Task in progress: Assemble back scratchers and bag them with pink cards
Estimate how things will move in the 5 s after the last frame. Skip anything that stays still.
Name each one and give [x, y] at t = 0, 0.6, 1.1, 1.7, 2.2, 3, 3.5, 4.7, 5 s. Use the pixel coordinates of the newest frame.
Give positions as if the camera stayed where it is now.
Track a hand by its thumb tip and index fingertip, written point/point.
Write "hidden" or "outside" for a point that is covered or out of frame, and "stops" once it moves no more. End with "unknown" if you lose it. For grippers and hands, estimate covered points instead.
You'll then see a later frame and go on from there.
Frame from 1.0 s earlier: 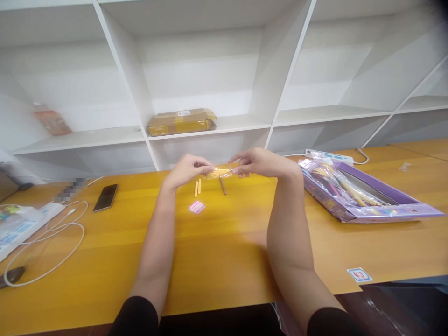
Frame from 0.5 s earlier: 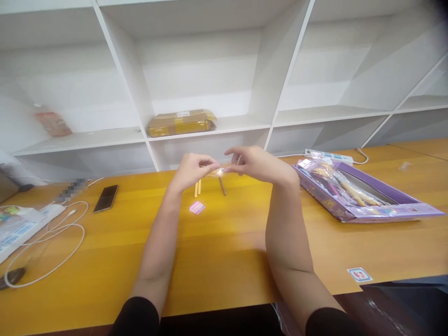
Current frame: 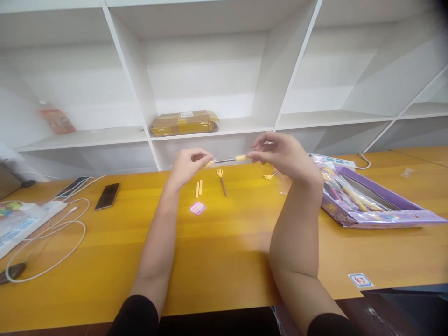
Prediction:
back scratcher in clear plastic bag: [227, 161] [211, 158] [198, 171] [209, 173] [209, 177] [208, 183] [212, 181] [211, 189] [207, 176]
left hand: [214, 157]/[213, 160] [212, 152]/[208, 155] [208, 143]/[202, 148] [209, 143]/[205, 141] [209, 143]/[211, 139] [219, 151]/[212, 151] [218, 151]/[206, 142] [215, 150]/[206, 139] [213, 148]/[206, 139]
right hand: [243, 151]/[255, 150] [224, 132]/[227, 125] [213, 148]/[215, 147] [206, 148]/[212, 125] [220, 143]/[216, 143] [224, 150]/[223, 154] [215, 152]/[221, 153] [218, 149]/[224, 165] [213, 143]/[219, 160]

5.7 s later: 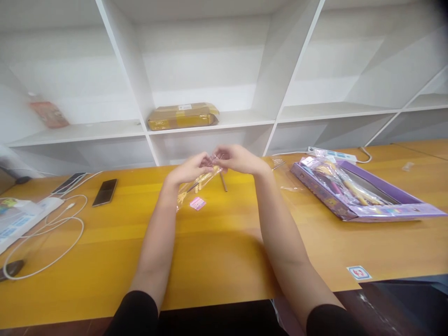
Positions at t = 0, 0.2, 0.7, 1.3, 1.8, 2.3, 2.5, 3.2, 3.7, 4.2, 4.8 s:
back scratcher in clear plastic bag: [197, 182] [197, 178] [194, 140] [191, 223] [192, 211] [197, 217] [200, 226] [202, 226] stops
single pink card: hidden hidden hidden [198, 202] [199, 200] [196, 183] [192, 184] [193, 182] [192, 174] [191, 178] [193, 182]
left hand: [214, 171]/[213, 166] [215, 165]/[211, 155] [187, 135]/[190, 142] [196, 197]/[196, 199] [176, 182]/[186, 186] [184, 185]/[188, 185] [190, 189]/[191, 186] [197, 199]/[198, 192] [197, 200]/[197, 186] [197, 200]/[199, 188] [197, 200]/[199, 189]
right hand: [210, 164]/[216, 161] [211, 160]/[218, 159] [224, 136]/[234, 142] [204, 204]/[198, 196] [206, 203]/[198, 197] [199, 185]/[202, 184] [196, 183]/[198, 182] [197, 187]/[199, 188] [195, 176]/[191, 175] [196, 176]/[189, 175] [197, 180]/[191, 178]

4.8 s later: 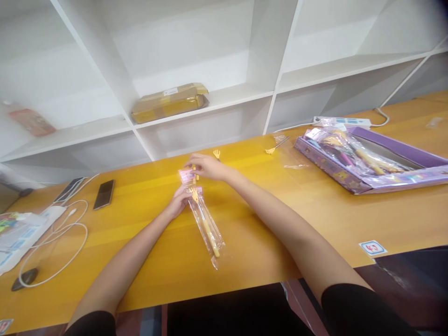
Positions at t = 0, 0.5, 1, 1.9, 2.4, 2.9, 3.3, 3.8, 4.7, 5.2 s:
back scratcher in clear plastic bag: [204, 220] [204, 221] [204, 220] [204, 219] [204, 220] [204, 221] [204, 221] [206, 221] [207, 228] [210, 229]
single pink card: [187, 175] [187, 176] [185, 175] [186, 177] [186, 180] [186, 183] [186, 183] [185, 184] [187, 183] [190, 184]
left hand: [194, 193]/[195, 181] [193, 193]/[195, 181] [192, 192]/[193, 180] [192, 192]/[193, 179] [193, 192]/[194, 183] [193, 192]/[195, 183] [193, 192]/[197, 187] [193, 192]/[197, 187] [190, 184]/[196, 182] [192, 185]/[198, 186]
right hand: [191, 172]/[185, 170] [190, 172]/[187, 173] [190, 172]/[187, 173] [190, 174]/[187, 173] [190, 177]/[191, 179] [190, 180]/[190, 183] [191, 180]/[193, 182] [189, 184]/[192, 186] [192, 185]/[198, 183] [195, 187]/[197, 189]

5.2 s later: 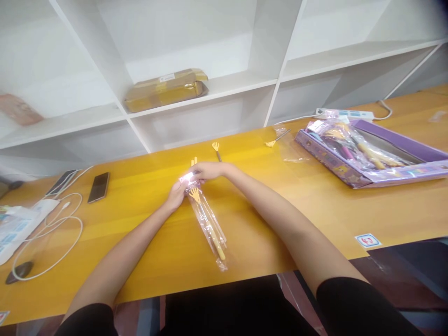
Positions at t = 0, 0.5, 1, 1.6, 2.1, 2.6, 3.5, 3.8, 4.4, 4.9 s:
back scratcher in clear plastic bag: [208, 222] [211, 219] [204, 210] [345, 104] [341, 135] [347, 142] stops
yellow handle sleeve: [193, 162] [193, 162] [193, 162] [193, 162] [193, 162] [193, 162] [193, 162] [187, 169] [177, 172] [188, 177]
left hand: [189, 179]/[196, 180] [190, 178]/[196, 181] [189, 177]/[196, 181] [187, 177]/[198, 184] [190, 179]/[199, 187] [191, 179]/[198, 189] [190, 181]/[194, 174] [184, 178]/[187, 173] [172, 178]/[173, 174] [194, 186]/[189, 181]
right hand: [192, 180]/[195, 182] [195, 175]/[203, 176] [215, 225]/[215, 218] [354, 123]/[359, 120] [346, 138]/[353, 136] [271, 121]/[270, 115] [219, 161]/[216, 156] [219, 161]/[217, 158] [221, 161]/[219, 157] [224, 161]/[224, 160]

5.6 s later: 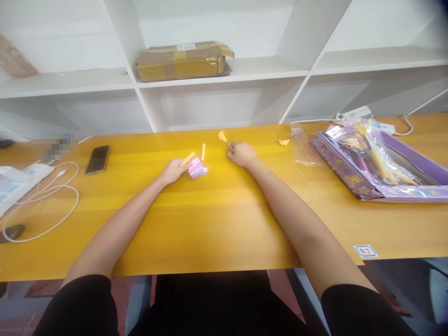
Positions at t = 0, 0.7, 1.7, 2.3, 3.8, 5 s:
telescopic metal rod with yellow claw: [226, 142] [235, 136] [224, 145] [227, 143] stops
left hand: [194, 164]/[188, 171] [188, 157]/[187, 163] [190, 161]/[189, 165] stops
right hand: [231, 152]/[231, 151] [230, 145]/[230, 149] [216, 139]/[214, 147] [220, 138]/[217, 145] [217, 139]/[215, 148] [216, 142]/[211, 150]

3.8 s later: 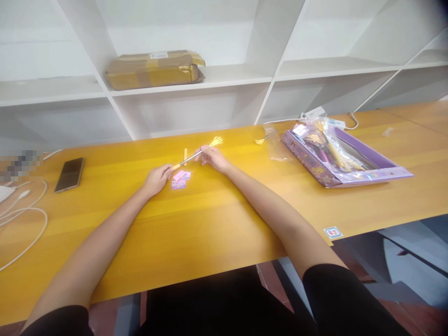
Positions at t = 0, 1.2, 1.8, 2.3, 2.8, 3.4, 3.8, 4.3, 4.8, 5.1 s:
telescopic metal rod with yellow claw: [199, 152] [198, 153] [196, 156] [195, 157] [195, 158] [196, 157] [194, 156] [205, 142] [198, 143] [201, 145]
yellow handle sleeve: [175, 167] [174, 169] [175, 168] [178, 168] [178, 170] [178, 167] [177, 167] [125, 158] [121, 155] [128, 153]
left hand: [172, 169]/[174, 173] [171, 170]/[175, 173] [172, 170]/[175, 176] [176, 170]/[179, 175] [177, 170]/[179, 175] [178, 170]/[179, 170] [177, 170]/[178, 170] [118, 158]/[119, 157] [104, 148]/[110, 152] [112, 144]/[120, 151]
right hand: [198, 145]/[196, 153] [197, 148]/[193, 155] [189, 154]/[184, 162] [185, 155]/[183, 164] [184, 157]/[182, 167] [202, 140]/[194, 154] [200, 143]/[195, 155] [271, 123]/[264, 128] [261, 128]/[254, 133] [262, 134]/[255, 134]

